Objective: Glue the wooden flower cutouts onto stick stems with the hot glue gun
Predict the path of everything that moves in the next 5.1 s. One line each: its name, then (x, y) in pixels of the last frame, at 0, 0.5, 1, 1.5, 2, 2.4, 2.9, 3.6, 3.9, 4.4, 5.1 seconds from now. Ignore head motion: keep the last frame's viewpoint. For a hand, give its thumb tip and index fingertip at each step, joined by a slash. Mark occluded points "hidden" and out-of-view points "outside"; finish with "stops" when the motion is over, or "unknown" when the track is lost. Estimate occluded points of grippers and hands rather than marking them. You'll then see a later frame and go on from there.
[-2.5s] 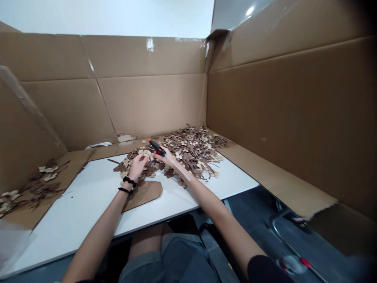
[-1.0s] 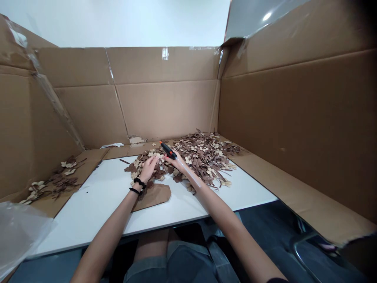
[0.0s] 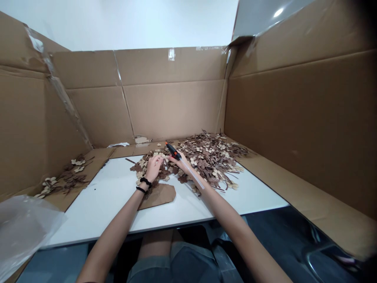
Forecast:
cream flower cutout with stems: (161, 158) (159, 155) (162, 157) (141, 155) (92, 172) (94, 164) (132, 157) (144, 181) (137, 178) (94, 173) hidden
left hand: (162, 158)/(163, 160) (155, 156)/(160, 154) (161, 159)/(162, 155) (142, 161)/(145, 155) (96, 167)/(96, 168) (95, 164)/(94, 165) (131, 158)/(136, 155) (136, 183)/(140, 185) (135, 178)/(138, 178) (97, 169)/(94, 169) (110, 156)/(109, 152)
right hand: (167, 156)/(170, 156) (172, 151)/(172, 147) (172, 154)/(174, 155) stops

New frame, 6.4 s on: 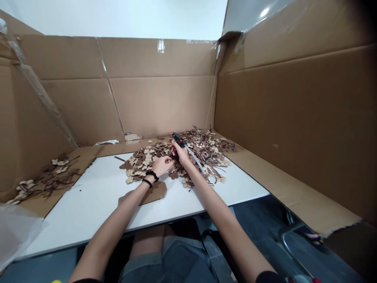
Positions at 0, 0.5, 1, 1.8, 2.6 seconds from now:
black and orange hot glue gun: (178, 141) (180, 141) (165, 148) (162, 154) (161, 155)
brown flower cutout with stems: (173, 161) (152, 157) (147, 156) stops
left hand: (174, 163)/(174, 164) (152, 153)/(153, 154) (146, 157)/(149, 155) (146, 156)/(150, 156) (148, 156)/(151, 157)
right hand: (173, 142)/(173, 147) (173, 142)/(173, 147) (165, 147)/(163, 155) (163, 151)/(164, 159) (160, 155)/(163, 161)

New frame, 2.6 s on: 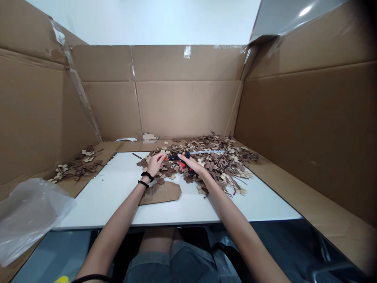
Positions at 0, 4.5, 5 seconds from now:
black and orange hot glue gun: (178, 156) (192, 145) (184, 149)
brown flower cutout with stems: (165, 157) (182, 145) (175, 152)
left hand: (166, 156)/(168, 157) (181, 175)/(180, 173) (171, 154)/(169, 155)
right hand: (177, 156)/(180, 162) (185, 148)/(185, 150) (179, 153)/(177, 154)

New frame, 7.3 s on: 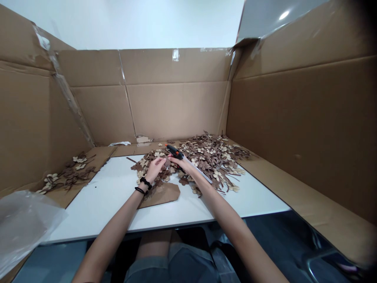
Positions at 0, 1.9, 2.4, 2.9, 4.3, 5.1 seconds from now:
black and orange hot glue gun: (175, 152) (184, 146) (207, 143) (189, 125) (179, 133) (180, 130)
brown flower cutout with stems: hidden hidden hidden (181, 173) (156, 130) (164, 136)
left hand: (167, 159)/(167, 162) (97, 150)/(100, 151) (188, 181)/(185, 179) (179, 171)/(181, 174) (155, 127)/(160, 132) (160, 133)/(162, 140)
right hand: (169, 158)/(168, 156) (180, 146)/(179, 153) (197, 142)/(200, 147) (187, 123)/(185, 132) (181, 128)/(176, 144) (170, 132)/(169, 136)

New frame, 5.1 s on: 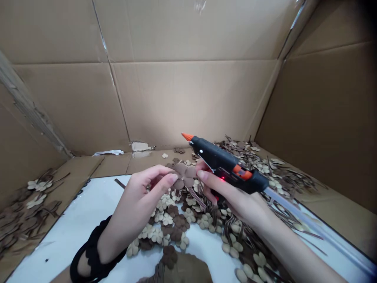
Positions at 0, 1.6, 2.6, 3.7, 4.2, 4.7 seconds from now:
black and orange hot glue gun: (225, 165) (217, 158) (205, 167) (205, 167) (221, 164) (299, 132)
brown flower cutout with stems: (184, 175) (186, 168) (181, 174) (162, 161) (61, 183) hidden
left hand: (175, 172)/(177, 183) (177, 174)/(170, 178) (180, 176)/(167, 175) (160, 160)/(156, 164) (77, 169)/(72, 176) (76, 142)/(69, 135)
right hand: (199, 171)/(193, 172) (198, 164)/(194, 164) (187, 176)/(187, 174) (188, 175)/(184, 168) (198, 167)/(192, 157) (250, 138)/(255, 143)

